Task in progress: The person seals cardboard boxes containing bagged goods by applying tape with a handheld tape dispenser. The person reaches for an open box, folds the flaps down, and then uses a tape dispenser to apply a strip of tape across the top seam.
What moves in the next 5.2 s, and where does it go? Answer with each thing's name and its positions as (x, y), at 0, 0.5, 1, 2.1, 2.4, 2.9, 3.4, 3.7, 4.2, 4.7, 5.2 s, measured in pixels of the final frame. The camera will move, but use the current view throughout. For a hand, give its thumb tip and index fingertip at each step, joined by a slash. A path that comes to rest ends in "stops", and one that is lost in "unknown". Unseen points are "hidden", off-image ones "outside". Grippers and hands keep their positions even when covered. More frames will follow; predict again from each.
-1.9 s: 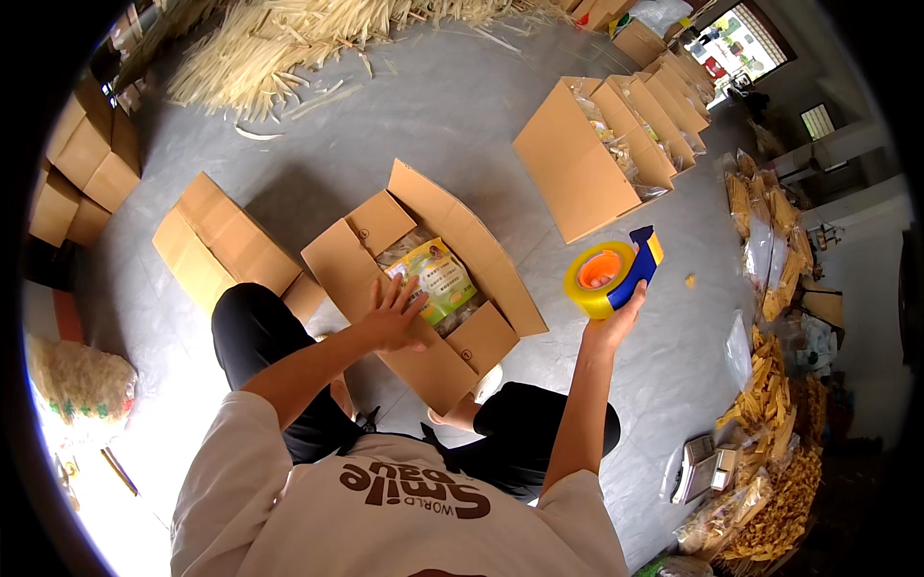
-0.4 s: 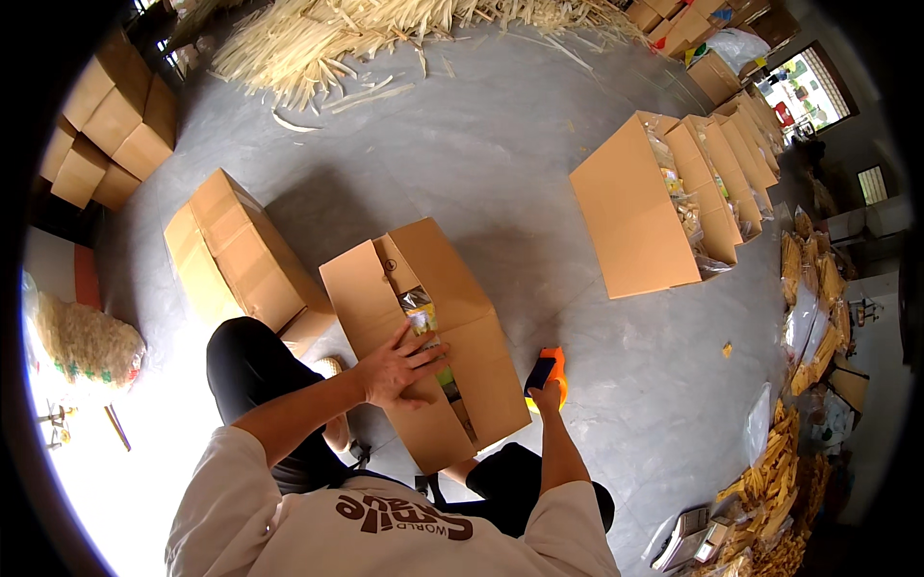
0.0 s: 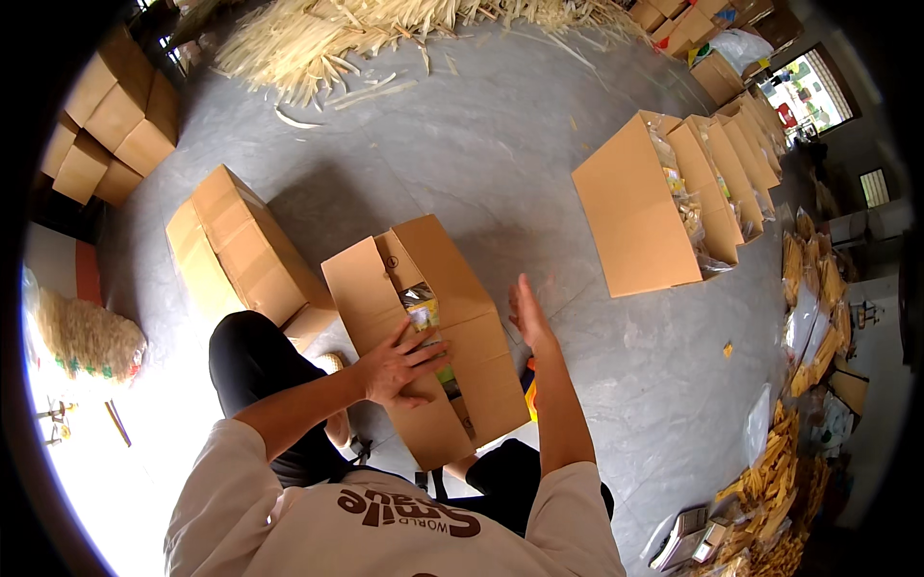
blue and orange tape dispenser: (531, 389) (531, 389) (531, 389) (531, 389) (531, 389) (531, 389) (531, 389) (531, 389) (531, 389) (535, 389) (504, 278)
left hand: (423, 402)/(448, 362) (422, 395)/(442, 355) (425, 383)/(442, 335) (430, 383)/(446, 336) (433, 374)/(442, 322) (418, 315)/(419, 268) (418, 253)/(411, 233) (420, 253)/(419, 240) (403, 242)/(391, 253) (397, 242)/(386, 253) (410, 246)/(401, 254)
right hand: (506, 293)/(503, 297) (467, 308)/(481, 317) (486, 293)/(493, 286) (460, 315)/(483, 301) (451, 313)/(481, 292) (431, 326)/(467, 299) (448, 355)/(472, 327) (600, 299)/(608, 298) (514, 324)/(516, 320) (511, 402)/(542, 393) (537, 297)/(527, 290)

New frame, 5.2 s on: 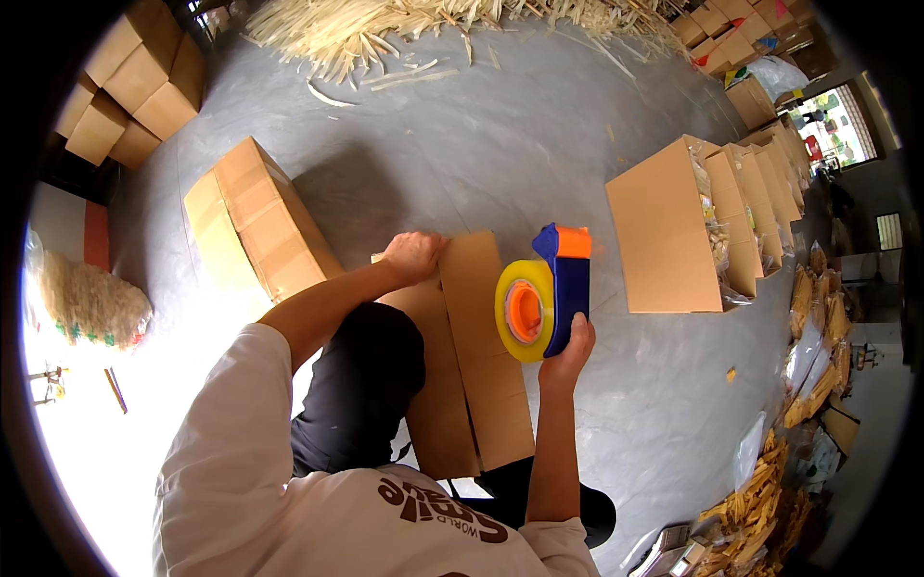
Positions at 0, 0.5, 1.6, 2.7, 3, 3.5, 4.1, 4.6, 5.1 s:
cardboard box of bagged goods: (459, 353) (462, 358) (452, 348) (452, 348) (452, 348) (456, 347) (472, 371) (471, 353) (456, 258)
blue and orange tape dispenser: (546, 294) (460, 320) (454, 306) (464, 329) (464, 327) (467, 327) (493, 471) (492, 465) (505, 391)
left hand: (446, 245)/(434, 251) (453, 249)/(448, 245) (461, 248)/(454, 251) (437, 199)/(428, 201) (440, 258)/(428, 261) (473, 237)/(474, 247) (493, 306)/(502, 283) (441, 290)/(502, 265) (477, 316)/(517, 283)
right hand: (572, 314)/(561, 305) (482, 345)/(486, 332) (471, 336)/(481, 323) (464, 361)/(476, 355) (464, 357)/(475, 352) (466, 351)/(475, 349) (491, 483)/(501, 482) (497, 471)/(501, 477) (502, 404)/(510, 399)

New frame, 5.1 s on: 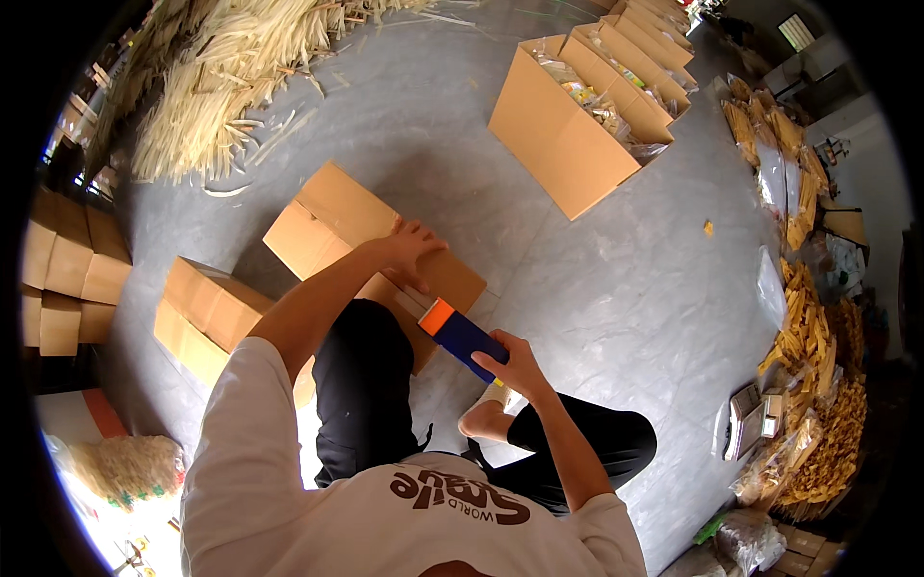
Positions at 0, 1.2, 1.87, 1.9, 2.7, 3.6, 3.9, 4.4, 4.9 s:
cardboard box of bagged goods: (370, 257) (379, 268) (380, 272) (381, 270) (395, 279) (395, 279) (399, 281) (396, 211) (409, 272)
blue and orange tape dispenser: (463, 340) (517, 374) (492, 356) (490, 347) (507, 373) (455, 390) (457, 392) (449, 214) (458, 382)
left hand: (422, 295)/(443, 250) (390, 295)/(438, 243) (301, 232)/(277, 226) (305, 236)/(278, 233) (467, 302)/(474, 325) (431, 230)/(424, 228) (449, 236)/(452, 219) (408, 183)/(411, 168) (412, 218)/(415, 219)
right hand: (476, 355)/(484, 348) (505, 373)/(526, 377) (519, 335)/(507, 345) (524, 323)/(512, 335) (509, 408)/(523, 385) (454, 409)/(465, 402) (451, 402)/(459, 396) (447, 217)/(444, 230) (451, 389)/(460, 388)

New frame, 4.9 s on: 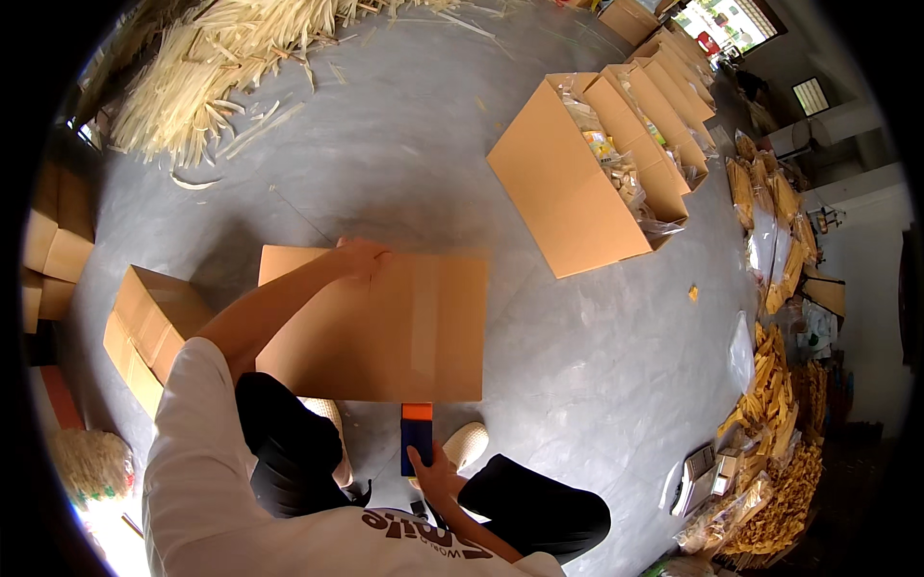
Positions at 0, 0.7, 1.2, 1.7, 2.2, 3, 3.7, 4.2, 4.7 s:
cardboard box of bagged goods: (375, 323) (370, 224) (385, 218) (383, 278) (401, 359) (401, 359) (401, 359) (389, 354) (341, 318)
blue and orange tape dispenser: (416, 440) (436, 281) (418, 324) (424, 433) (452, 465) (418, 483) (452, 455) (430, 445) (329, 351)
left hand: (386, 257)/(389, 255) (376, 190)/(384, 159) (382, 174)/(389, 145) (377, 229)/(379, 228) (426, 390)/(414, 396) (360, 432)/(372, 443) (337, 308)/(328, 305) (335, 296)/(329, 288) (295, 249)/(302, 255)
right hand: (408, 448)/(417, 445) (442, 294)/(433, 299) (410, 311)/(410, 332) (458, 435)/(440, 426) (494, 489)/(466, 460) (438, 503)/(432, 479) (454, 466)/(460, 459) (425, 449)/(437, 443) (331, 362)/(345, 361)

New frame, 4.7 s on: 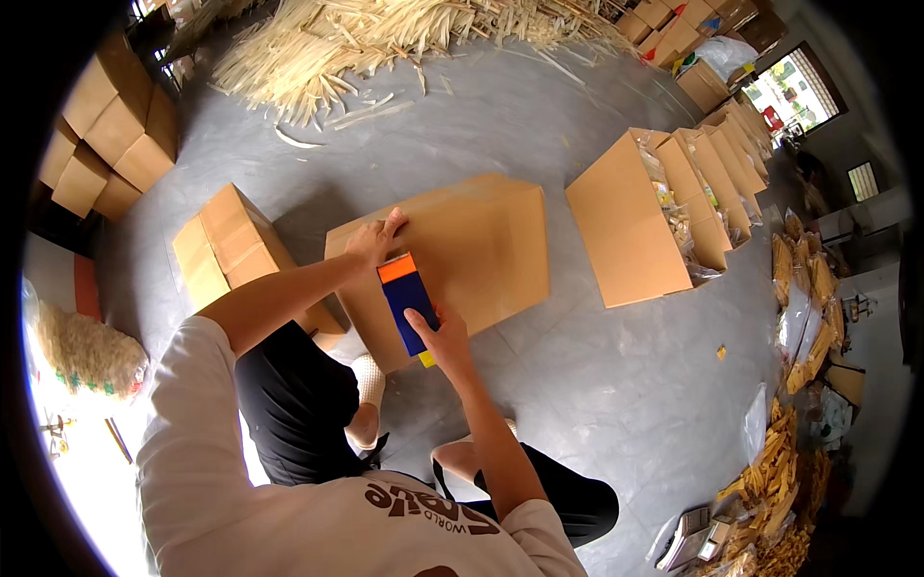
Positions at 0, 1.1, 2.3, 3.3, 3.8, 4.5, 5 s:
cardboard box of bagged goods: (445, 267) (457, 266) (439, 219) (398, 212) (352, 195) (359, 197) (359, 197)
blue and orange tape dispenser: (409, 306) (441, 329) (422, 362) (517, 444) (560, 461) (646, 427) (629, 437)
left hand: (401, 215)/(398, 225) (410, 242)/(416, 230) (388, 190)/(371, 187) (405, 311)/(449, 281) (363, 269)/(370, 259) (417, 324)/(400, 342) (425, 458)/(406, 450)
right hand: (411, 313)/(418, 320) (435, 315)/(438, 333) (414, 351)/(427, 362) (519, 447)/(515, 446) (575, 464)/(561, 460) (673, 433)/(652, 422) (653, 444)/(627, 440)

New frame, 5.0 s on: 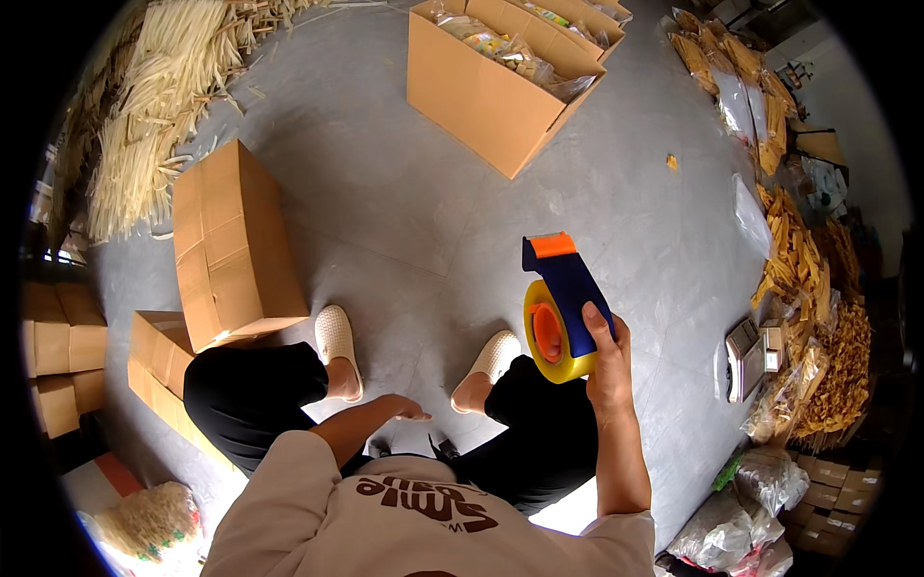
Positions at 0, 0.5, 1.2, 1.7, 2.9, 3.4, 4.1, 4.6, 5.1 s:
blue and orange tape dispenser: (564, 307) (570, 288) (591, 184) (594, 217) (512, 165) (547, 132) (620, 135) (589, 145) (586, 150)
cardboard box of bagged goods: (498, 84) (498, 84) (498, 84) (498, 84) (498, 84) (498, 84) (480, 75) (435, 161) (440, 161)
right hand: (592, 303)/(571, 309) (594, 284)/(583, 295) (609, 175)/(595, 197) (609, 201)/(597, 218) (527, 156)/(514, 175) (567, 133)/(553, 148) (636, 131)/(612, 138) (599, 137)/(583, 149) (597, 142)/(582, 153)

